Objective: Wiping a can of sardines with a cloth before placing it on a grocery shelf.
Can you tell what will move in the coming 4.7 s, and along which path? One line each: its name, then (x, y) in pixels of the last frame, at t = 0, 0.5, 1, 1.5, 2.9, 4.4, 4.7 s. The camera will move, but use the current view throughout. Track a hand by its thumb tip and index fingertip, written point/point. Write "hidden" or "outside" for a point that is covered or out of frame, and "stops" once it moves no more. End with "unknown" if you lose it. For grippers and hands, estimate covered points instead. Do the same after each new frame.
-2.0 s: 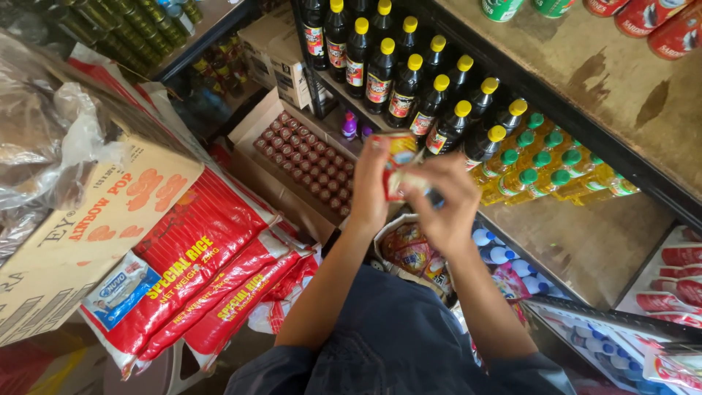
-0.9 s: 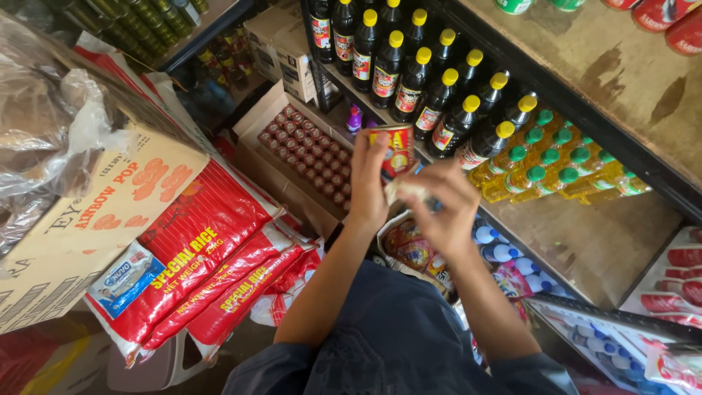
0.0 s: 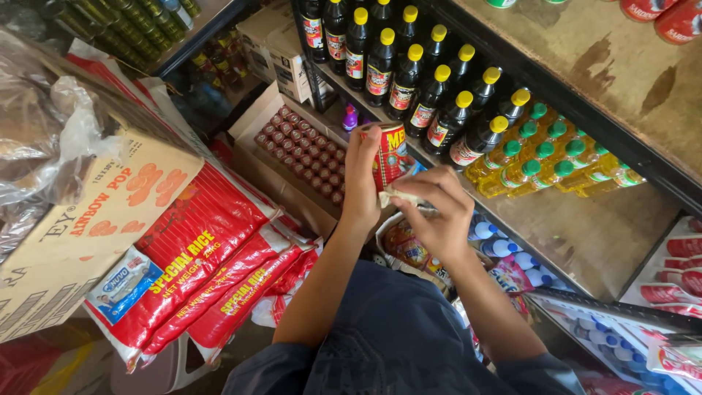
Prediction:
red sardine can: (389, 156) (387, 155) (393, 147) (398, 163) (395, 157) (412, 174) (399, 150)
small white cloth: (397, 199) (397, 200) (400, 184) (409, 183) (409, 194) (427, 147) (409, 189)
left hand: (379, 131)/(390, 130) (376, 129)/(387, 126) (380, 122)/(392, 120) (389, 139)/(396, 135) (385, 136)/(389, 128) (400, 141)/(413, 137) (388, 126)/(398, 125)
right hand: (388, 198)/(394, 187) (390, 197)/(393, 186) (395, 181)/(399, 171) (402, 182)/(403, 172) (405, 192)/(406, 181) (418, 146)/(426, 135) (401, 181)/(406, 173)

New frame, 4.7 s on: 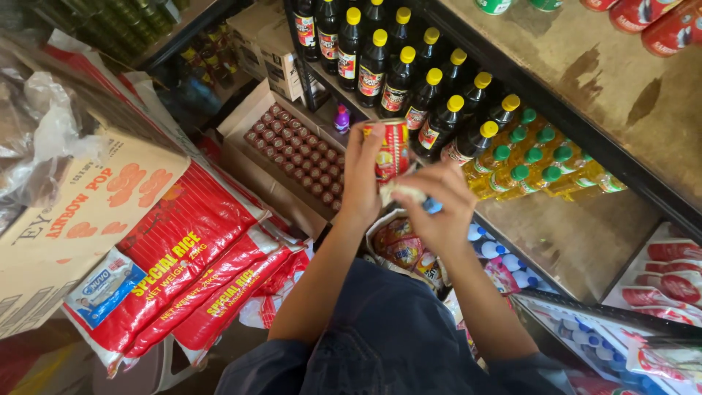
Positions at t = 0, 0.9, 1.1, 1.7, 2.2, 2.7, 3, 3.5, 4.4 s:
red sardine can: (392, 153) (390, 151) (400, 176) (396, 176) (392, 167) (387, 163) (400, 177) stops
small white cloth: (400, 193) (399, 192) (413, 156) (408, 160) (405, 171) (399, 182) (416, 151) (417, 153) (412, 157)
left hand: (381, 129)/(392, 127) (374, 126)/(388, 123) (387, 143)/(402, 141) (388, 139)/(401, 140) (388, 138)/(397, 135) (376, 136)/(395, 129) (395, 151)/(406, 145) (396, 147)/(407, 145) (393, 146)/(406, 143)
right hand: (393, 186)/(398, 177) (390, 189)/(396, 178) (404, 156)/(412, 145) (403, 157)/(409, 151) (397, 170)/(404, 161) (392, 180)/(395, 172) (407, 149)/(413, 138) (404, 152)/(415, 138) (402, 153)/(410, 144)

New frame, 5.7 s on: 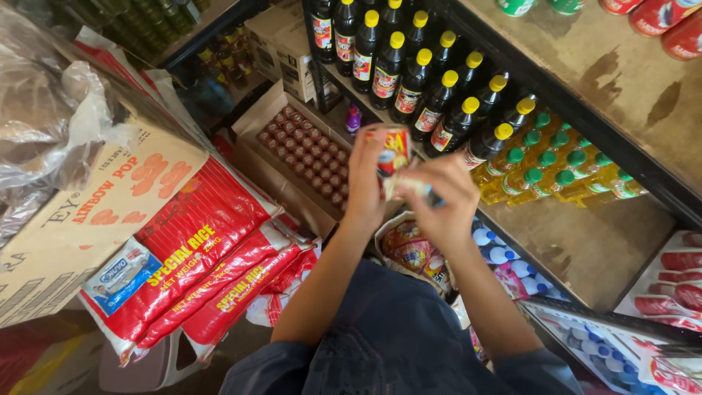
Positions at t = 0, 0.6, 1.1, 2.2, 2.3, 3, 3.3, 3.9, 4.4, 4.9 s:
red sardine can: (394, 158) (415, 182) (426, 184) (410, 168) (410, 171) (412, 171) (411, 170) (408, 174) (404, 165) (410, 176)
small white cloth: (405, 187) (430, 158) (449, 152) (421, 182) (416, 188) (429, 164) (426, 165) (422, 170) (429, 166) (421, 171)
left hand: (379, 134)/(392, 129) (407, 145)/(420, 149) (434, 165)/(437, 150) (438, 164)/(416, 145) (434, 169)/(420, 150) (431, 164)/(423, 147) (430, 168)/(422, 149) (430, 176)/(423, 150) (427, 168)/(412, 142) (435, 172)/(421, 151)
right hand: (397, 183)/(404, 177) (421, 155)/(427, 147) (441, 149)/(445, 141) (426, 180)/(422, 178) (419, 185)/(415, 180) (422, 158)/(418, 153) (419, 163)/(416, 158) (428, 171)/(413, 164) (444, 156)/(429, 160) (421, 162)/(415, 161)

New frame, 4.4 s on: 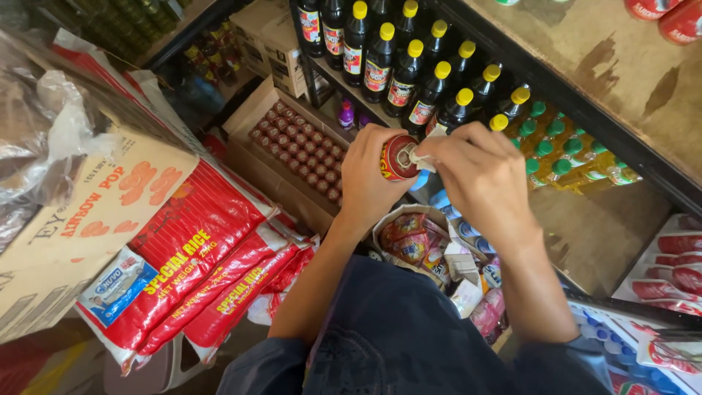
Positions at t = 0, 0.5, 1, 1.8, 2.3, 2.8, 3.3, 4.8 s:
small white cloth: (422, 159) (414, 165) (414, 171) (420, 169) (421, 167) (422, 164) (422, 174) (410, 181)
right hand: (437, 149)/(422, 154) (414, 156)/(407, 154) (406, 164)/(392, 163) (422, 162)/(411, 163) (424, 160)/(410, 160) (426, 161)/(415, 161) (419, 170)/(411, 168) (409, 178)/(394, 176)

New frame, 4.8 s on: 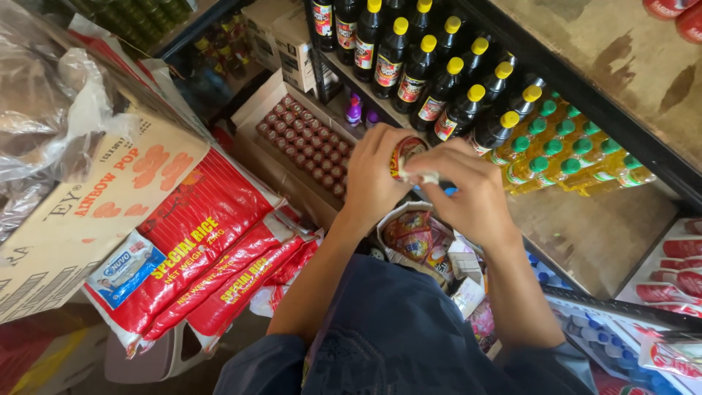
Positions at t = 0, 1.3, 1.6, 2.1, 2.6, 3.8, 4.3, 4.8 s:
red sardine can: (406, 158) (398, 153) (399, 156) (396, 151) (407, 144) (410, 152) (404, 146) (403, 144)
small white cloth: (418, 177) (416, 170) (417, 161) (409, 173) (407, 166) (418, 149) (403, 172) (401, 166)
left hand: (433, 164)/(415, 139) (392, 146)/(402, 146) (398, 143)/(401, 148) (387, 133)/(392, 140) (399, 135)/(408, 144) (401, 129)/(415, 136) (394, 124)/(402, 133) (394, 131)/(404, 137)
right hand: (417, 174)/(403, 171) (419, 174)/(414, 162) (427, 164)/(418, 155) (422, 172)/(411, 168) (418, 162)/(409, 160) (429, 150)/(420, 151) (411, 170)/(408, 174) (412, 161)/(403, 162)

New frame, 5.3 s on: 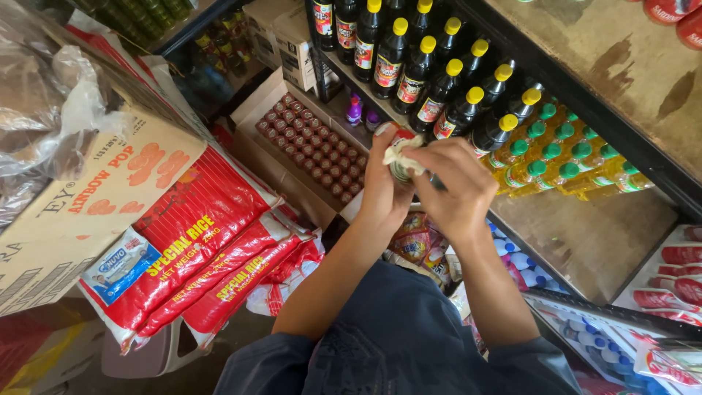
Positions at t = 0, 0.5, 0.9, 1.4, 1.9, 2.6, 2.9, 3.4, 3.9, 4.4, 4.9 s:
small white cloth: (401, 155) (407, 170) (411, 149) (389, 174) (403, 150) (394, 170) (397, 170) (398, 168) (394, 168) (398, 163) (403, 164)
left hand: (393, 132)/(403, 141) (384, 127)/(400, 135) (390, 125)/(404, 135) (386, 120)/(400, 131) (394, 132)/(411, 141) (390, 129)/(408, 136) (387, 129)/(405, 132) (389, 130)/(407, 136) (391, 128)/(409, 136) (396, 134)/(412, 140) (378, 127)/(395, 133)
right hand: (411, 156)/(404, 155) (412, 165)/(403, 165) (415, 149)/(409, 151) (405, 170)/(392, 175) (413, 150)/(403, 155) (407, 166)/(399, 173) (409, 168)/(403, 173) (407, 165)/(402, 170) (407, 165)/(396, 166) (413, 159)/(403, 163) (426, 168)/(410, 168)

